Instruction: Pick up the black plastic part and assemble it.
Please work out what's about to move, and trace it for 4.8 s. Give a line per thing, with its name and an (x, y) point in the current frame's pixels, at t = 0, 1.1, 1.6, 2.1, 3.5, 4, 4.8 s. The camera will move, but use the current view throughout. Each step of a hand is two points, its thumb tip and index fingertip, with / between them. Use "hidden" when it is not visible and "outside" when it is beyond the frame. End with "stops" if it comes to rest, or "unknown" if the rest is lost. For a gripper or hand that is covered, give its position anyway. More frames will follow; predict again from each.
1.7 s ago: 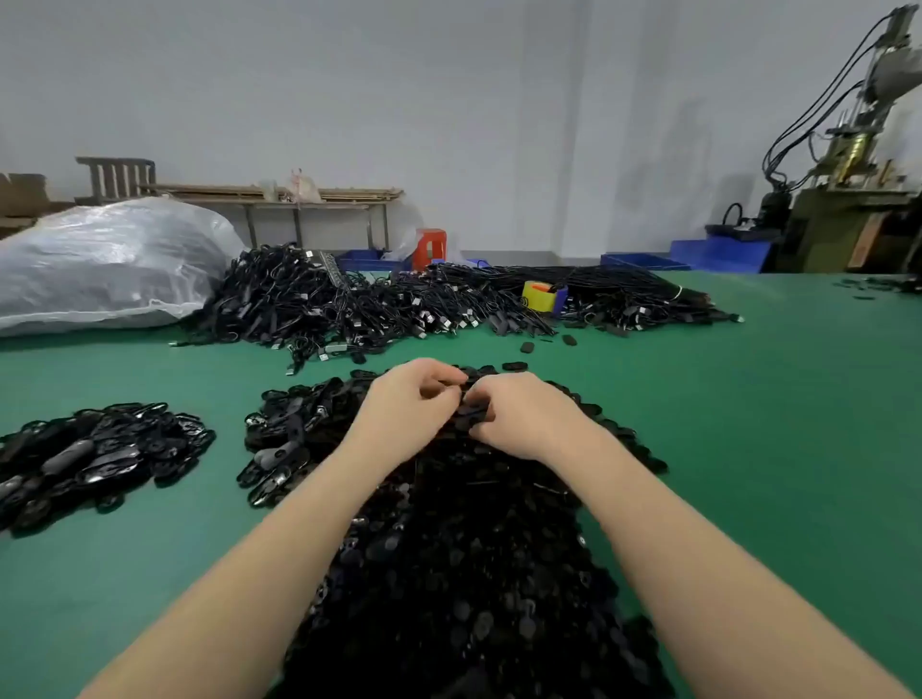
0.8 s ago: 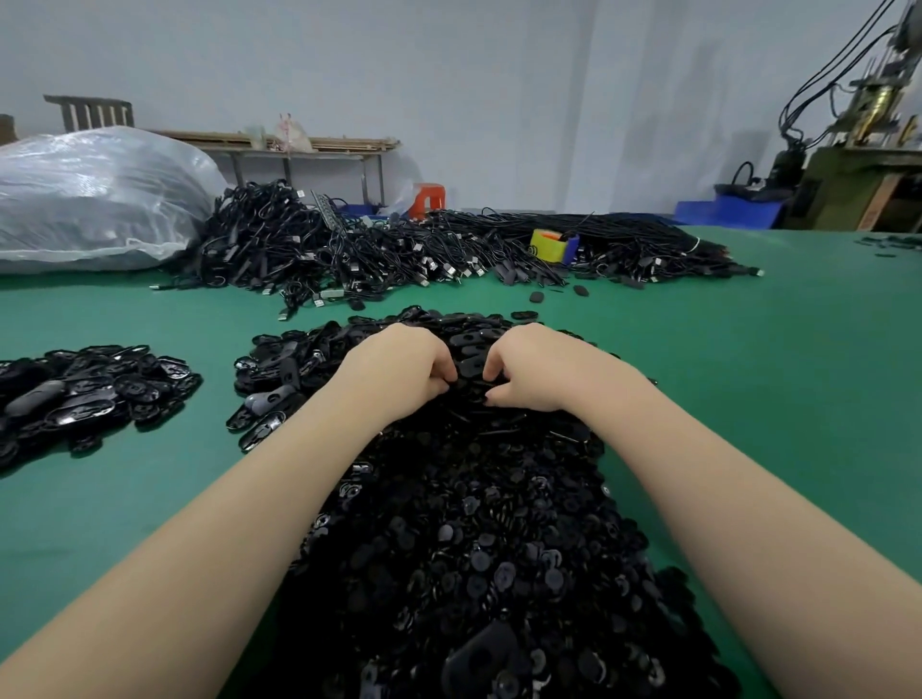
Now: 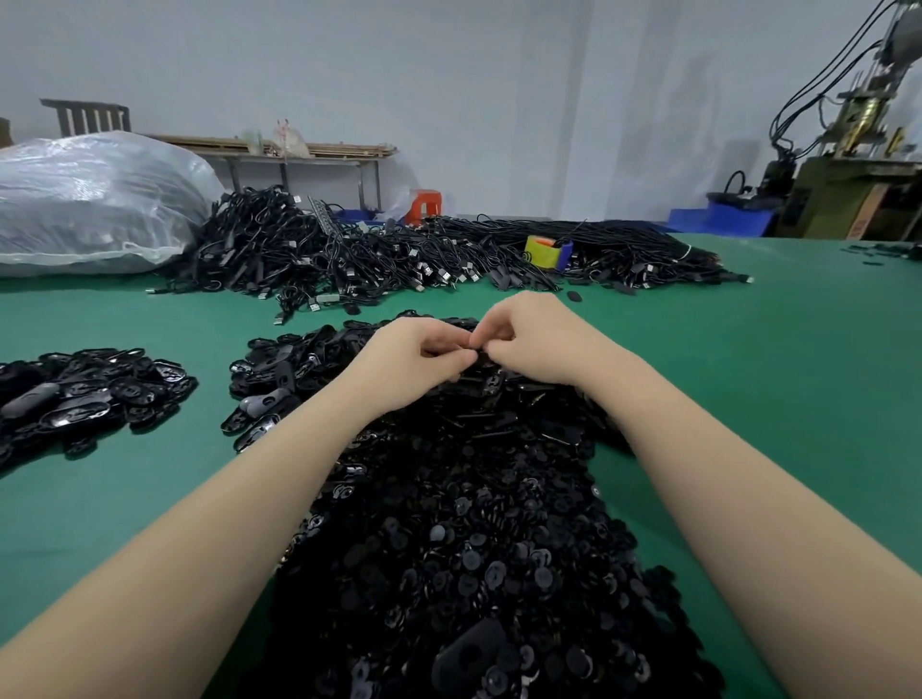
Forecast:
black oval plastic shell: (475, 350) (468, 352) (475, 325) (469, 323) (469, 331) (479, 333) (477, 335)
left hand: (472, 355)/(485, 342) (465, 351)/(472, 333) (457, 316)/(472, 306) (465, 337)/(465, 298) (457, 330)/(463, 313) (474, 325)/(484, 329) (473, 326)/(481, 326)
right hand: (493, 345)/(464, 350) (469, 386)/(460, 386) (508, 309)/(505, 305) (497, 324)/(497, 310) (480, 335)/(478, 321) (481, 338)/(479, 318) (481, 334)/(476, 330)

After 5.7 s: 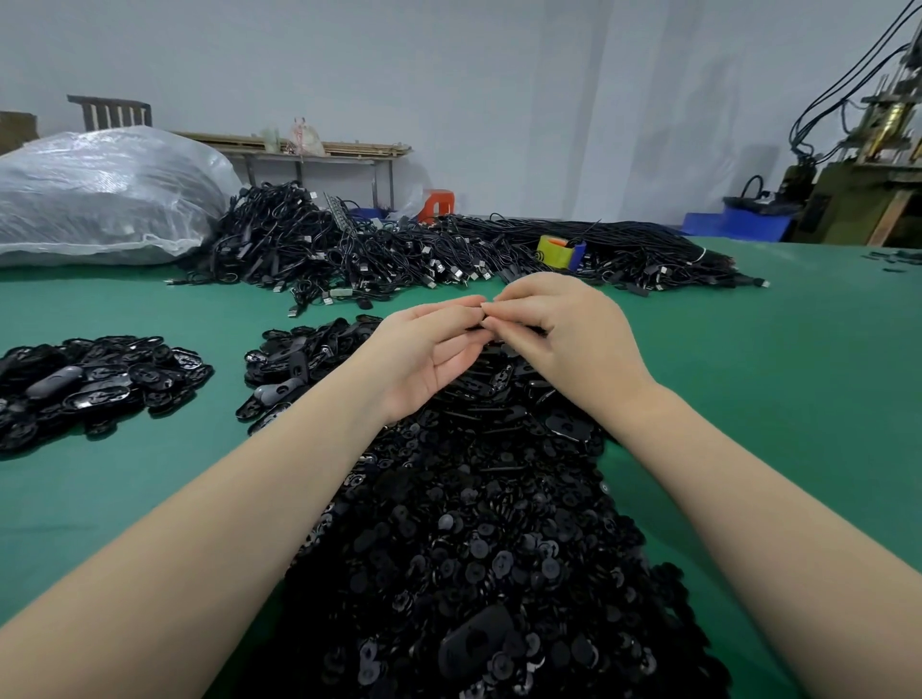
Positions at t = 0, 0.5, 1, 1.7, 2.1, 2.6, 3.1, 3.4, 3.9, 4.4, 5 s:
black oval plastic shell: (486, 317) (487, 317) (488, 323) (488, 320) (486, 320) (489, 325) (486, 342) (487, 362) stops
left hand: (481, 314)/(487, 303) (478, 318)/(483, 298) (482, 327)/(498, 311) (488, 331)/(500, 308) (484, 329)/(494, 310) (489, 333)/(503, 319) (483, 348)/(499, 330) (482, 370)/(503, 351) (478, 370)/(499, 352) (487, 371)/(501, 352) (487, 368)/(502, 352)
right hand: (493, 317)/(484, 309) (493, 317)/(489, 312) (497, 327)/(496, 321) (496, 328)/(501, 320) (494, 330)/(491, 321) (497, 333)/(499, 327) (496, 345)/(498, 342) (498, 372)/(499, 365) stops

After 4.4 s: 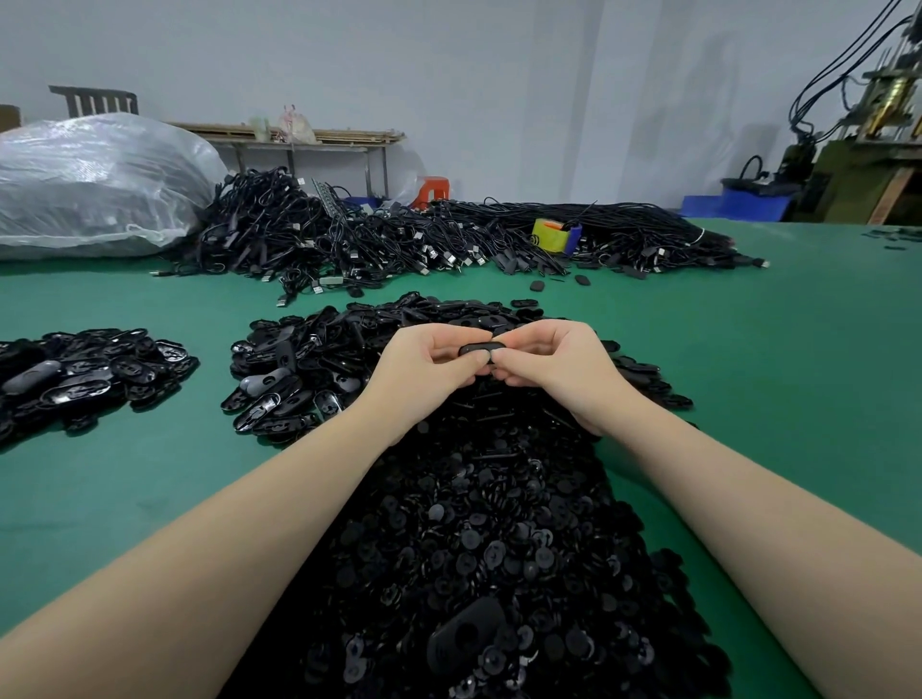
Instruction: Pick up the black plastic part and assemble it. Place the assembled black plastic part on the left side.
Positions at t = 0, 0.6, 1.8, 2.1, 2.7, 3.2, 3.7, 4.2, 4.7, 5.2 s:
black oval plastic shell: (481, 349) (480, 348) (479, 337) (341, 256) hidden hidden hidden hidden hidden hidden
small black round plastic discs: hidden hidden hidden (209, 515) (209, 515) (209, 515) (221, 499) (249, 494) hidden hidden
left hand: (479, 356)/(493, 336) (479, 354)/(495, 336) (478, 345)/(478, 335) (333, 259)/(331, 253) (163, 334)/(140, 335) (289, 417)/(284, 395) (204, 538)/(219, 488) (243, 521)/(247, 484) (376, 371)/(407, 381) (441, 328)/(459, 317)
right hand: (492, 358)/(491, 350) (488, 356)/(488, 348) (486, 344)/(480, 323) (509, 309)/(503, 303) (452, 388)/(454, 384) (425, 425)/(419, 408) (460, 404)/(456, 388) (462, 401)/(458, 387) (463, 389)/(461, 373) (476, 358)/(473, 359)

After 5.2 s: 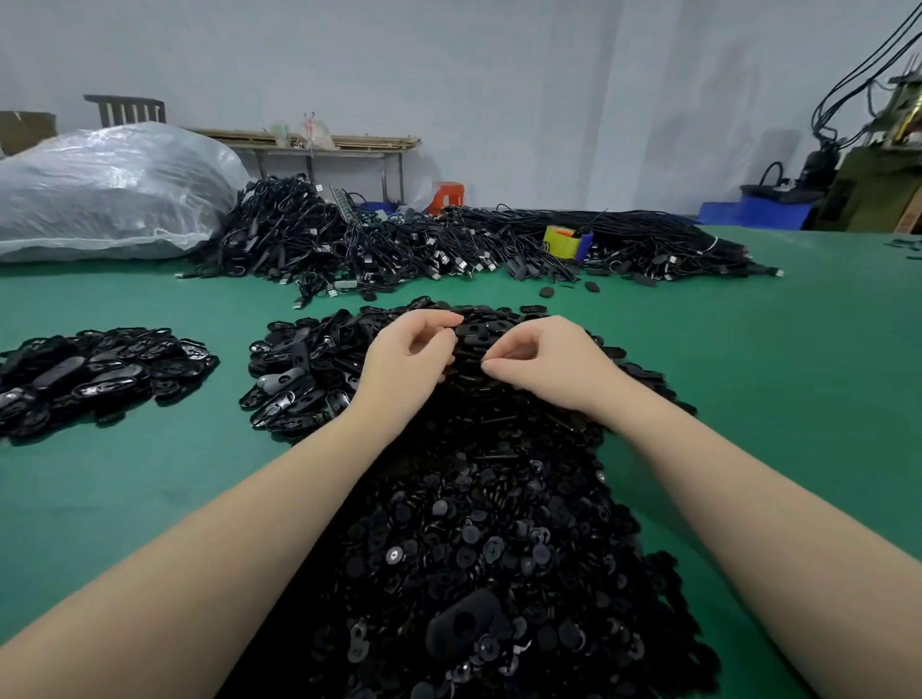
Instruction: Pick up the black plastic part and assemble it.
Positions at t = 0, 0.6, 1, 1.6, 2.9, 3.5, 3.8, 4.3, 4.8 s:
black oval plastic shell: (468, 347) (487, 336) (479, 344) (482, 338) (478, 339) (491, 335) (505, 339) (494, 336) (492, 334)
left hand: (449, 333)/(467, 322) (471, 341)/(485, 333) (487, 356)/(488, 332) (473, 343)/(471, 341) (457, 343)/(469, 326) (477, 339)/(496, 329) (498, 339)/(506, 339) (485, 333)/(494, 338) (483, 328)/(494, 337)
right hand: (483, 362)/(480, 363) (498, 332)/(490, 318) (482, 343)/(469, 330) (493, 333)/(482, 329) (495, 332)/(493, 330) (502, 341)/(501, 328) (507, 347)/(497, 323) (503, 344)/(498, 328) (501, 341)/(498, 326)

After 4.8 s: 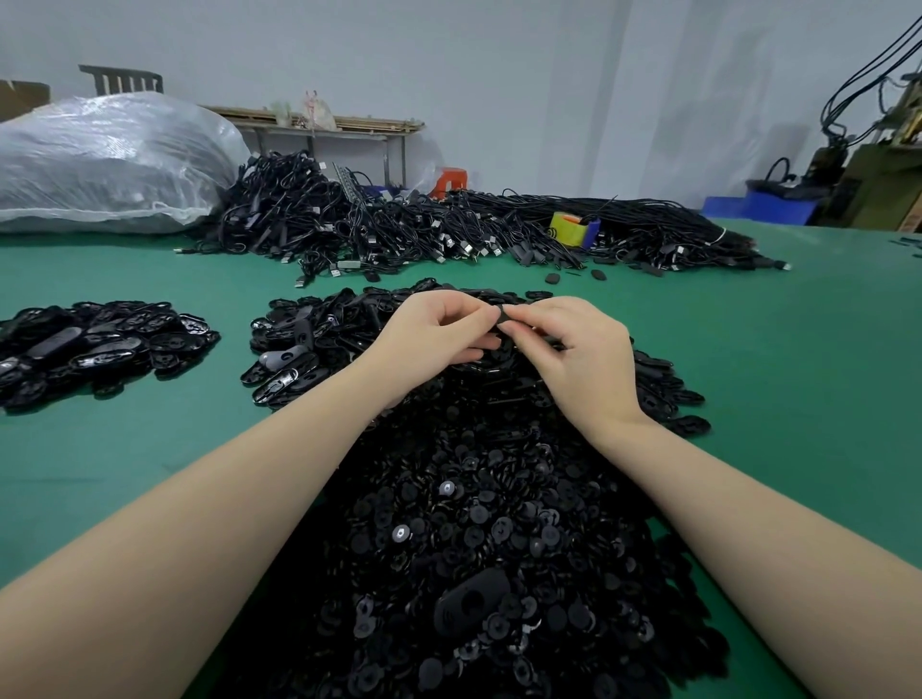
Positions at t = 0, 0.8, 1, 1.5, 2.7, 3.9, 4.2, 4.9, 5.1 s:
black oval plastic shell: (501, 314) (503, 313) (502, 313) (498, 312) (501, 297) (495, 332) (493, 332) stops
left hand: (492, 308)/(504, 317) (499, 308)/(504, 299) (498, 310)/(503, 301) (493, 310)/(499, 303) (496, 298)/(502, 291) (488, 339)/(507, 320) (482, 337)/(503, 324) stops
right hand: (511, 321)/(508, 307) (511, 320)/(505, 311) (509, 321)/(504, 312) (505, 323)/(499, 309) (510, 303)/(499, 292) (501, 339)/(502, 322) (502, 338)/(501, 321) (500, 345)/(501, 322) (499, 348)/(493, 333)

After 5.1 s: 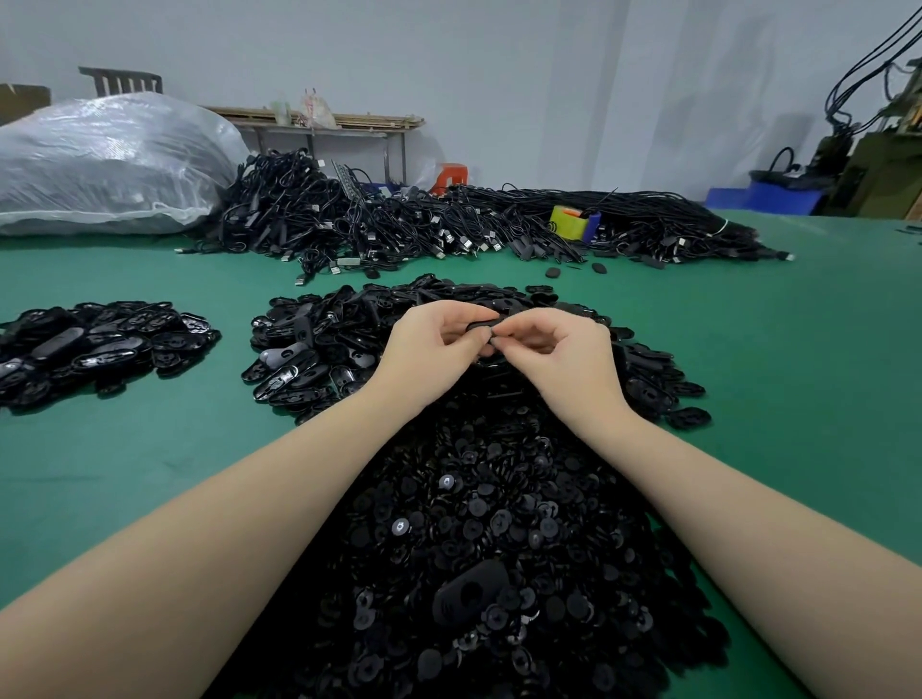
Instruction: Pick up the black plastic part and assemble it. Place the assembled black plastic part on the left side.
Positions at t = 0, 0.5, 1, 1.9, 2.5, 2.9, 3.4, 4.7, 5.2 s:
right hand: (498, 343)/(492, 328) (495, 341)/(489, 330) (497, 326)/(492, 303) (501, 335)/(502, 324) (502, 333)/(496, 314) (502, 331)/(498, 314) (499, 335)/(499, 327) (497, 330)/(494, 321) (508, 312)/(501, 300)

